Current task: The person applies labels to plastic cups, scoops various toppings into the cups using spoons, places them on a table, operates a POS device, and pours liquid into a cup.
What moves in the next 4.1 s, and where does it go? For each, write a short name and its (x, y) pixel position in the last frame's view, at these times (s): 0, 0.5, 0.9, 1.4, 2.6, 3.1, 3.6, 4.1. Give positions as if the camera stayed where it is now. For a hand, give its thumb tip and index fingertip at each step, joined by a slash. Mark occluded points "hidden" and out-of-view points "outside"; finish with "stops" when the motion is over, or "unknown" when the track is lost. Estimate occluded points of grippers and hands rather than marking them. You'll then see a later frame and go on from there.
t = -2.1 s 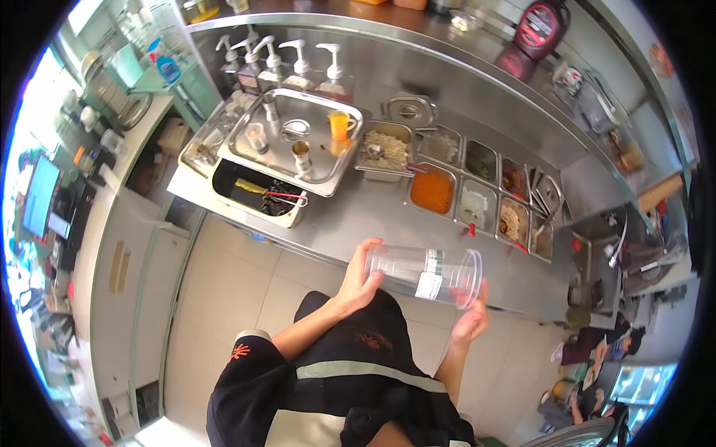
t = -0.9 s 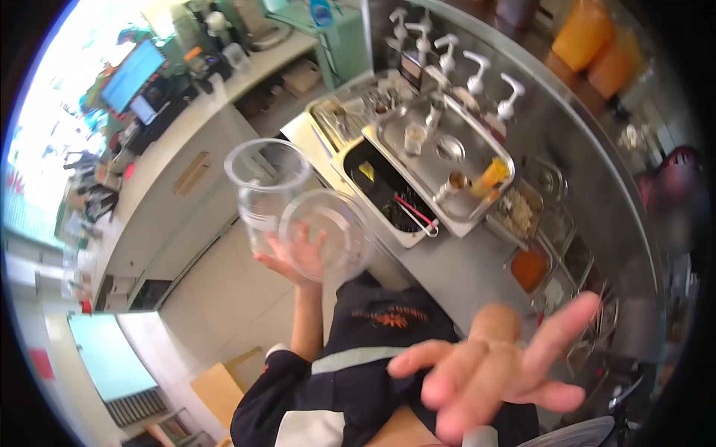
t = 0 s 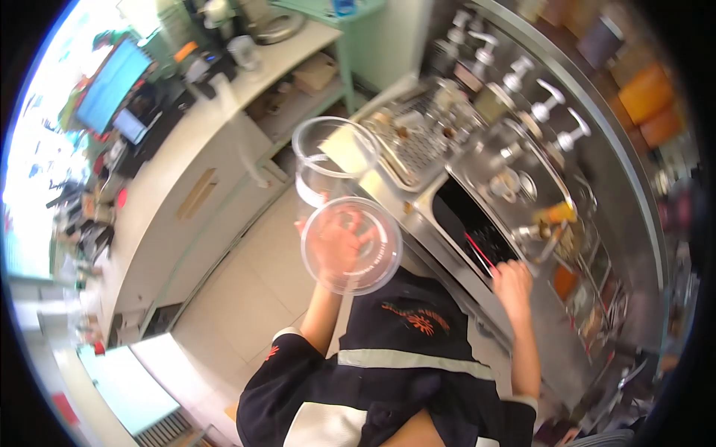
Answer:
clear plastic cup with white label: (349, 245) (320, 254) (317, 258) (420, 270) (358, 230) (420, 221) (383, 240) (542, 351)
clear plastic cup with white label: (333, 165) (283, 189) (283, 188) (407, 223) (356, 178) (393, 186) (400, 177) (562, 292)
red-handled strainer ladle: (479, 253) (467, 242) (478, 240) (494, 261) (480, 240) (487, 257) (519, 270) hidden
left hand: (294, 223)/(325, 194) (262, 249)/(284, 216) (266, 252)/(290, 220) (365, 237)/(358, 221) (321, 227)/(347, 213) (360, 215)/(350, 199) (377, 231)/(405, 214) (551, 315)/(560, 305)
right hand: (496, 269)/(502, 272) (478, 261)/(491, 262) (507, 273)/(507, 274) (517, 304)/(516, 309) (509, 276)/(508, 279) (515, 310)/(520, 310) (544, 299)/(554, 283) (580, 321)/(585, 318)

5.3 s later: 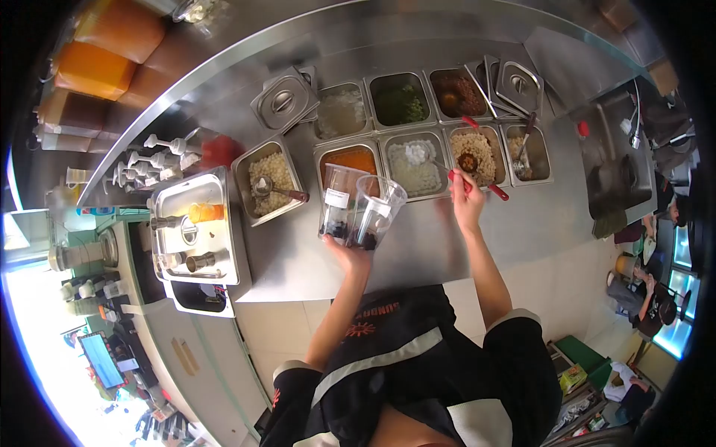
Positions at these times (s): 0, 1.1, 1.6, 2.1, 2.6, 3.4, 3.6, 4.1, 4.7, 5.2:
clear plastic cup with white label: (374, 213) (354, 244) (339, 244) (372, 238) (403, 245) (461, 200) (443, 195) (455, 170) (456, 160) (441, 168)
clear plastic cup with white label: (340, 202) (330, 219) (309, 243) (345, 217) (390, 196) (449, 165) (433, 158) (427, 148) (431, 135) (414, 142)
red-handled metal spoon: (441, 167) (383, 169) (379, 179) (396, 153) stops
red-handled metal spoon: (488, 182) (488, 182) (488, 182) (488, 182) (485, 170) (515, 168) (483, 172) (501, 180) (484, 170) (512, 166)
left hand: (323, 234)/(332, 221) (309, 257)/(326, 242) (305, 276)/(314, 262) (330, 263)/(345, 243) (358, 237)/(381, 222) (415, 183)/(429, 180) (398, 187)/(414, 182) (403, 172)/(414, 166) (407, 157)/(416, 149) (390, 167)/(393, 158)
right hand: (452, 179)/(452, 173) (385, 187)/(383, 177) (398, 194)/(395, 183) (451, 198)/(450, 179) (493, 173)/(496, 169) (520, 192)/(524, 186) (495, 179)/(495, 176) (518, 209)/(520, 203) (496, 181)/(498, 177) (535, 183)/(532, 180)

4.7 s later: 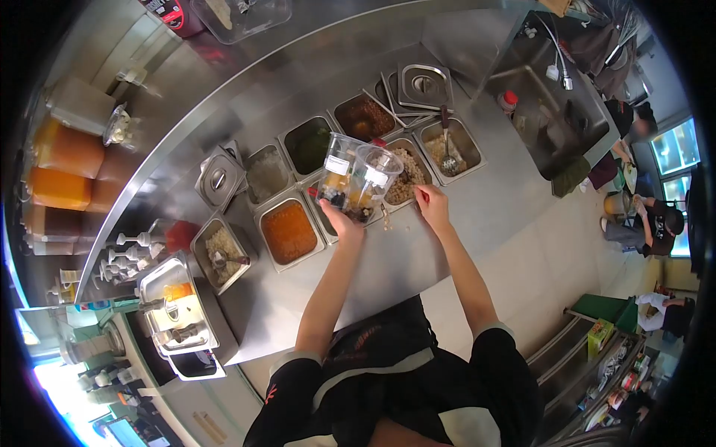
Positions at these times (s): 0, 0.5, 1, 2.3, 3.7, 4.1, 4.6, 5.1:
clear plastic cup with white label: (370, 184) (363, 196) (367, 221) (412, 405) (502, 268) (506, 253) (500, 272) (510, 280)
clear plastic cup with white label: (339, 171) (330, 181) (357, 163) (381, 403) (481, 271) (487, 252) (477, 264) (488, 280)
red-handled metal spoon: (407, 182) (429, 168) (440, 156) (431, 176) stops
left hand: (320, 199)/(333, 187) (313, 212)/(318, 202) (324, 202)/(352, 184) (406, 408)/(395, 391) (502, 265)/(486, 250) (501, 247)/(485, 232) (499, 274)/(487, 252) (515, 284)/(496, 270)
right hand: (418, 189)/(419, 184) (450, 177)/(448, 175) (454, 178)/(454, 172) (387, 232)/(385, 227) (507, 20)/(503, 21) (535, 96)/(530, 95) (554, 99)/(554, 104) (543, 105)/(542, 106)

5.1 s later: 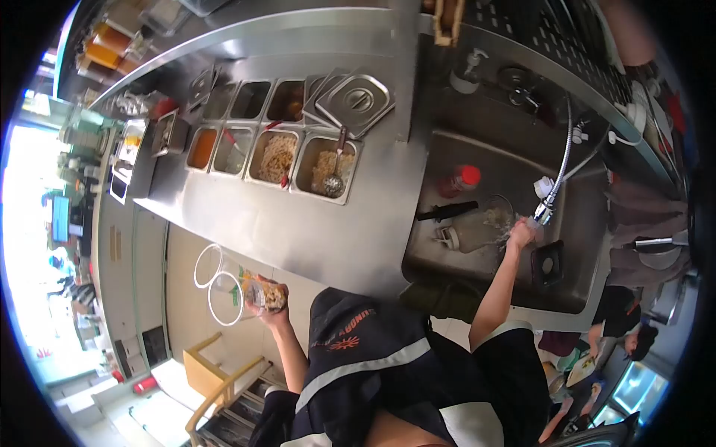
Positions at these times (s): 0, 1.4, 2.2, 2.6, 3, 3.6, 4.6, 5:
clear plastic cup with white label: (248, 296) (211, 359) (228, 299) (252, 298) (251, 311) (245, 313) outside outside
clear plastic cup with white label: (227, 273) (195, 351) (209, 274) (224, 272) (219, 294) (217, 297) outside outside
dark green cloth: (439, 298) (224, 216) (447, 304) (457, 302) hidden hidden hidden hidden
left hand: (245, 300)/(250, 279) (216, 364)/(214, 349) (225, 297)/(233, 282) (244, 298)/(253, 280) (245, 318)/(251, 300) (245, 325)/(248, 298) outside outside
right hand: (521, 219)/(520, 218) (200, 221)/(195, 206) (435, 295)/(442, 282) (516, 230)/(515, 226) (530, 126)/(522, 124) (375, 203)/(376, 185) outside outside

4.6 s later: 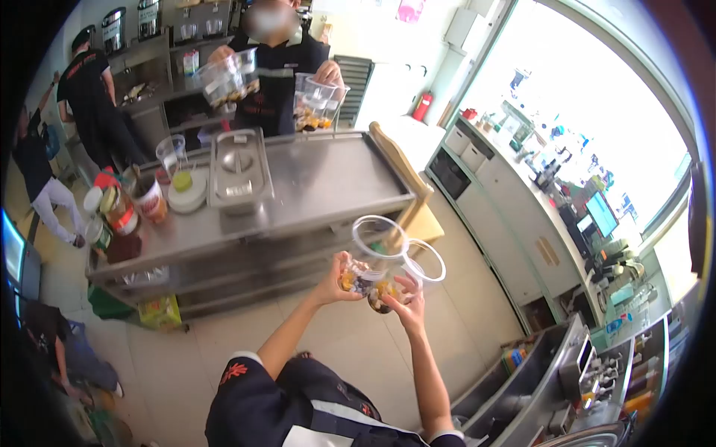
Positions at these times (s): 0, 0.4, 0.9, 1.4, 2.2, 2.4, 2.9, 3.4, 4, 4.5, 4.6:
clear plastic cup with white label: (369, 255) (317, 170) (348, 180) hidden hidden hidden hidden hidden hidden hidden hidden
clear plastic cup with white label: (406, 276) (352, 168) (376, 178) hidden hidden hidden hidden hidden hidden hidden hidden
stack of clear plastic cups: hidden hidden hidden (601, 285) (601, 285) (601, 285) (601, 284) (577, 301) (578, 294) (589, 261) (592, 257)
left hand: (361, 298)/(358, 254) (326, 201)/(308, 181) (412, 237)/(402, 218) (542, 279)/(544, 288) (579, 283)/(580, 287) (564, 268)/(560, 268) (571, 258)/(568, 260) (596, 252)/(599, 252) (599, 253)/(601, 250) (599, 246)/(598, 252) (599, 246)/(597, 255)
right hand: (385, 300)/(407, 274) (333, 188)/(355, 180) (389, 246)/(393, 234) (535, 292)/(535, 282) (566, 286)/(566, 288) (587, 280)/(590, 282) (603, 278)/(609, 280) (590, 301)/(585, 303) (589, 293)/(585, 293) (592, 264)/(588, 266) (592, 263)/(591, 267)

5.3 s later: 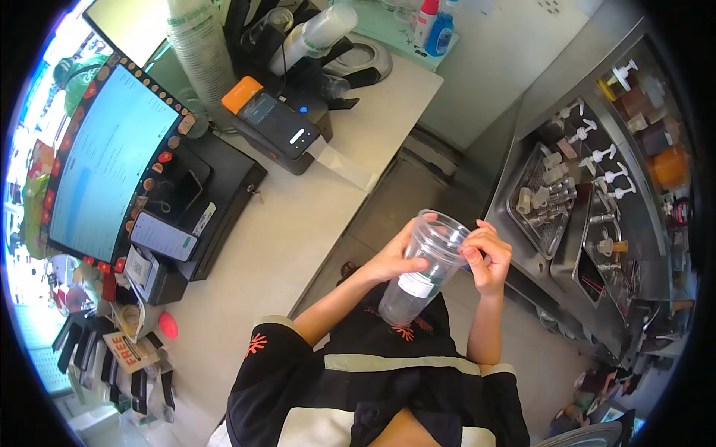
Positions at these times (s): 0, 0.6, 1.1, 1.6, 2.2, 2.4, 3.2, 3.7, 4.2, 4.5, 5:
stack of clear plastic cups: (421, 272) (508, 314) (529, 329) (507, 275) (457, 207) (452, 202) (469, 208) (469, 205) (471, 207) (473, 209) hidden
left hand: (426, 263)/(435, 217) (525, 303)/(528, 265) (547, 329)/(556, 299) (512, 253)/(525, 236) (439, 165)/(460, 152) (432, 157)/(455, 148) (382, 146)/(379, 122) (255, 121)/(246, 114) (247, 124)/(244, 113) unknown
right hand: (464, 249)/(464, 251) (573, 280)/(574, 268) unknown

